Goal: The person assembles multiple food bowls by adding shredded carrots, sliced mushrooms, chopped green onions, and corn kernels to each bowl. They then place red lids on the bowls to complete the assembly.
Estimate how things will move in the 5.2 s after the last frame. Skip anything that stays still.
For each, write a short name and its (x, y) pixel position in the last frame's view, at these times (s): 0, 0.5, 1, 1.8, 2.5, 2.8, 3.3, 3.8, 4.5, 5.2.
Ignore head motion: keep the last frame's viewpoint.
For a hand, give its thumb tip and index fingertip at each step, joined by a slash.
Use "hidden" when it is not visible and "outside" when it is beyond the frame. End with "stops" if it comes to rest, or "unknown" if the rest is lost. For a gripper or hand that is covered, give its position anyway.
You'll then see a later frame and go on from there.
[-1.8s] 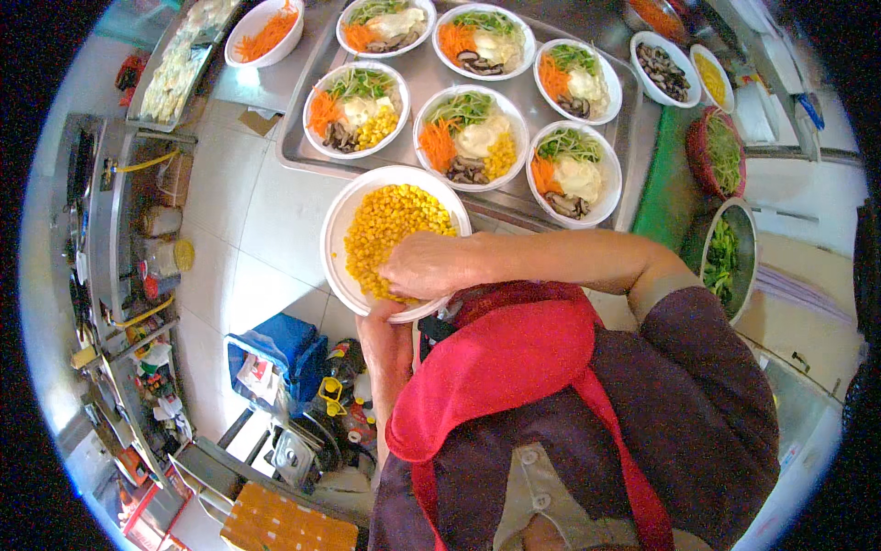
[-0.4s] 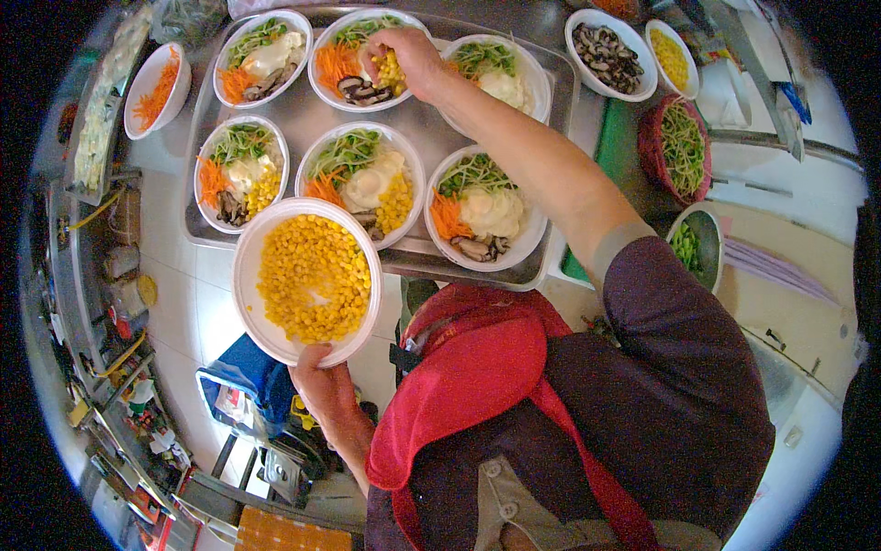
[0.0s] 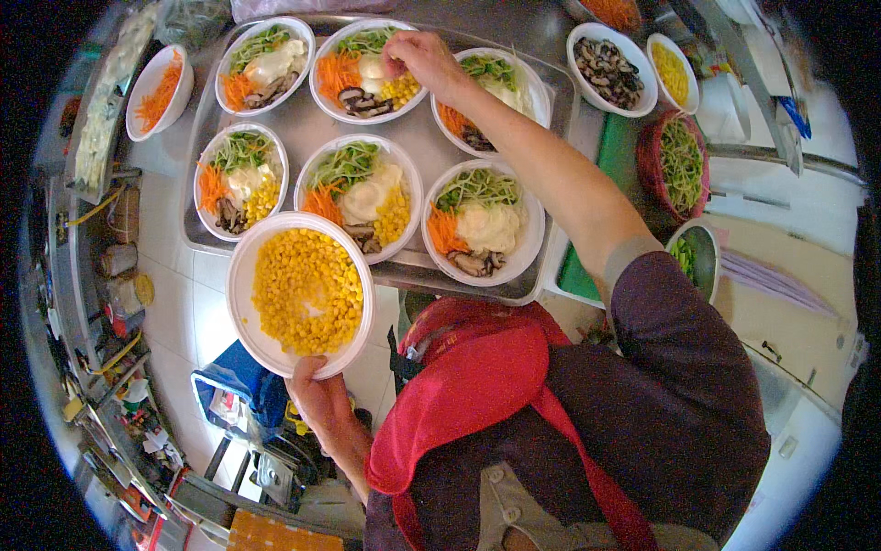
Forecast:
white bowl of corn kernels: (301, 296) (298, 300) (338, 292) (360, 310) (435, 260) (415, 270) (400, 282) (388, 284) (387, 281) (376, 293)
left hand: (315, 360)/(305, 329) (317, 368)/(292, 331) (349, 364)/(325, 324) (366, 380)/(336, 332) (424, 334)/(392, 285) (413, 346)/(382, 305) (408, 353)/(381, 318) (398, 355)/(383, 328) (393, 354)/(378, 326) (383, 368)/(359, 325)
right hand: (389, 50)/(387, 66) (386, 44)/(384, 58) (320, 312)/(317, 293) (327, 330)/(343, 343) (406, 280)/(431, 300) (513, 94)/(520, 124) (498, 93)/(494, 113) (510, 87)/(501, 95) (500, 114)/(494, 119) (395, 329)/(398, 316)

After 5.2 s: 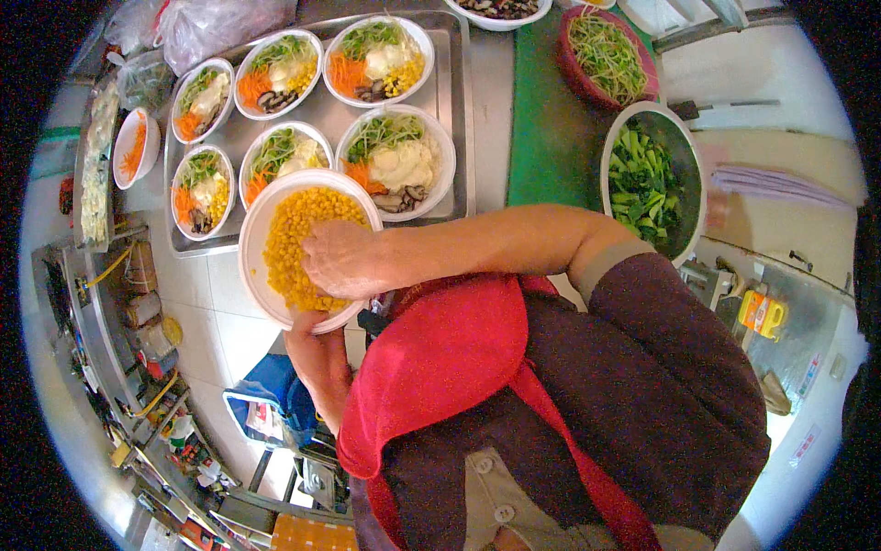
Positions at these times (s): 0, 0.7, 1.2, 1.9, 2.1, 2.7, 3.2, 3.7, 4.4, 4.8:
white bowl of corn kernels: (311, 251) (324, 258) (325, 253) (303, 281) (300, 285) (294, 282) (272, 287) (274, 288) (287, 282) (357, 232)
left hand: (323, 315)/(309, 285) (327, 316)/(306, 284) (336, 315)/(322, 287) (328, 335)/(306, 314) (325, 339)/(306, 318) (315, 337)/(297, 311) (297, 342)/(285, 316) (304, 347)/(287, 325) (302, 342)/(290, 311) (340, 299)/(320, 254)
right hand: (330, 279)/(334, 268) (278, 253)/(299, 268) (351, 120)/(372, 139) (403, 157)/(402, 160) (409, 147)/(409, 150) (415, 158)/(408, 165) (402, 55)/(392, 54) (400, 74)/(391, 77) (433, 159)/(414, 162) (405, 184)/(396, 147)

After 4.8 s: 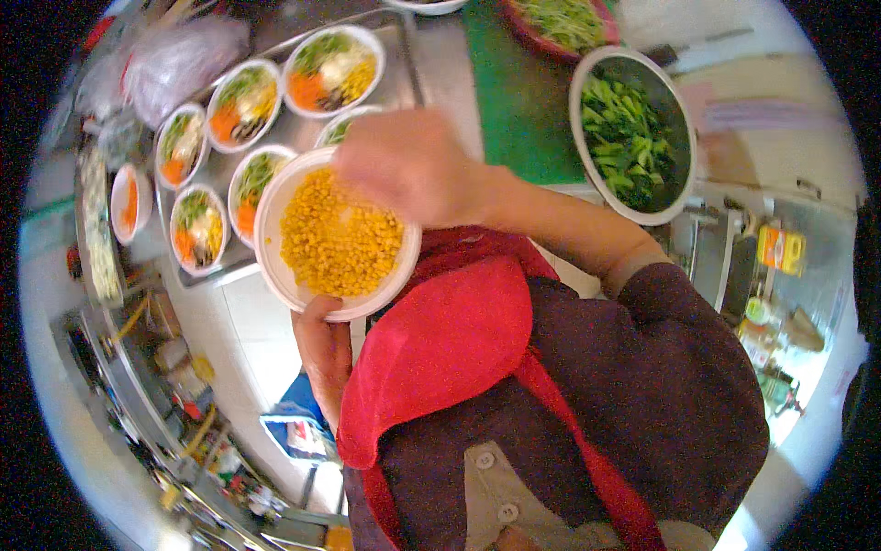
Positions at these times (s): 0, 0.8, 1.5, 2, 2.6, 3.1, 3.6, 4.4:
white bowl of corn kernels: (337, 234) (500, 101) stops
left hand: (335, 302)/(312, 263) (486, 124)/(480, 119) (366, 268)/(383, 260) (230, 312)/(242, 309) (148, 239)/(149, 232) (179, 243)/(178, 239) (180, 231)/(178, 220) (188, 223)/(185, 213)
right hand: (358, 177)/(342, 145) (619, 106)/(614, 97) (443, 100)/(452, 119) (345, 168)/(348, 154) (326, 172)/(328, 154) (298, 177)/(297, 160) (266, 233)/(267, 219) (210, 193)/(214, 190)

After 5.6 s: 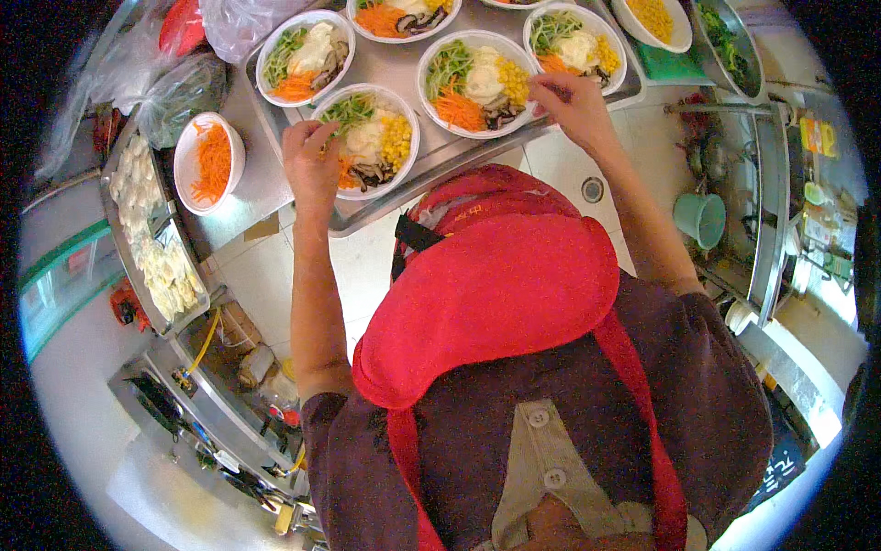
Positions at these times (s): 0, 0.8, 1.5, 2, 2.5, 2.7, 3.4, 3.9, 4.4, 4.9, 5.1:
stack of red lids: (183, 25) (183, 25) (183, 25) (218, 11) (211, 16) (200, 20) (175, 29) (165, 59) (474, 171) (559, 167) (554, 163)
left hand: (335, 138)/(334, 125) (318, 96)/(317, 97) (166, 61)/(164, 53) (196, 32)/(189, 39) (182, 42)/(180, 50) (173, 44)/(169, 52) (144, 40)/(141, 48) (132, 103)/(138, 98) (321, 127)/(311, 107) (261, 87)/(262, 83) (282, 91)/(281, 85)
right hand: (530, 87)/(528, 87) (576, 95)/(575, 118) (627, 205)/(612, 203) (609, 262)/(606, 265) (605, 259)/(604, 261) (604, 258)/(603, 260) (606, 233)/(604, 227) (575, 166)/(562, 174) (500, 100)/(466, 90) (605, 133)/(588, 122) (607, 131)/(589, 119)

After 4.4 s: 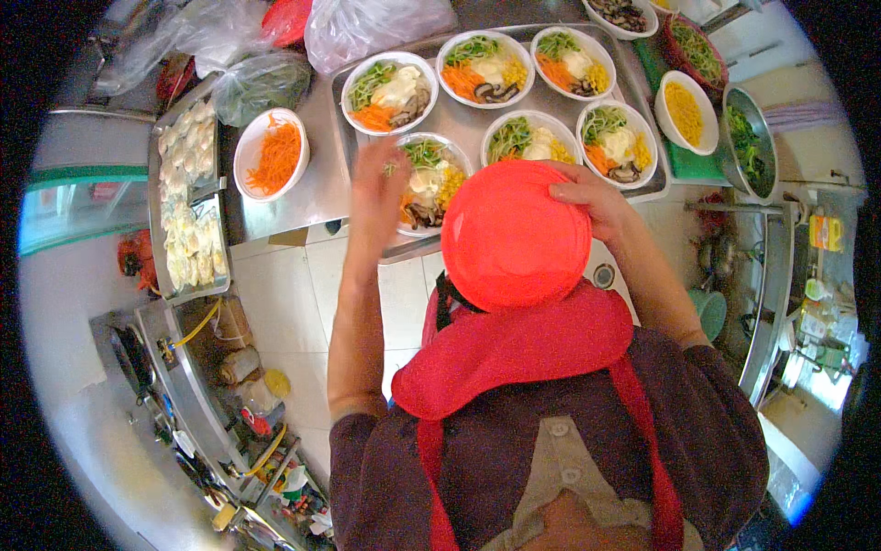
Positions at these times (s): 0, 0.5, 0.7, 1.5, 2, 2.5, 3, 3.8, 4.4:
stack of red lids: (516, 236) (583, 246) (580, 242) (574, 241) (573, 235) (563, 236) (558, 233) (548, 233) (558, 238)
left hand: (398, 164)/(392, 144) (339, 108)/(340, 105) (358, 119)/(358, 113) (369, 125)/(371, 119) (382, 174)/(389, 153) (360, 181)/(362, 166) (366, 161)/(367, 158) (362, 128)/(367, 118) (373, 117)/(371, 113)
right hand: (553, 181)/(524, 166) (628, 222)/(615, 210) (629, 219)/(616, 208) (622, 217)/(609, 205) (623, 212)/(609, 199) (610, 209)/(595, 199) (605, 208)/(590, 197) (602, 205)/(586, 193) (610, 213)/(595, 200)

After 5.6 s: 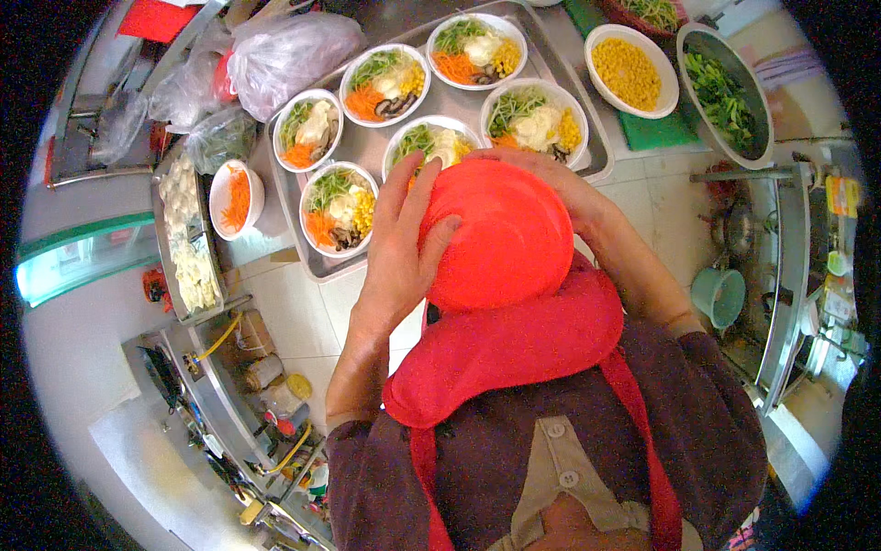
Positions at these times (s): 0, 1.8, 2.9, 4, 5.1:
stack of red lids: (496, 234) (494, 226) (484, 229) (541, 223) (518, 218)
left hand: (448, 217)/(432, 164) (283, 123)/(274, 127) (443, 183)/(454, 152) (349, 69)/(341, 69) (505, 165)/(508, 138)
right hand: (503, 147)/(468, 159) (545, 185)/(533, 164) (523, 157)/(495, 152) (605, 213)/(593, 177) (580, 167)/(546, 157)

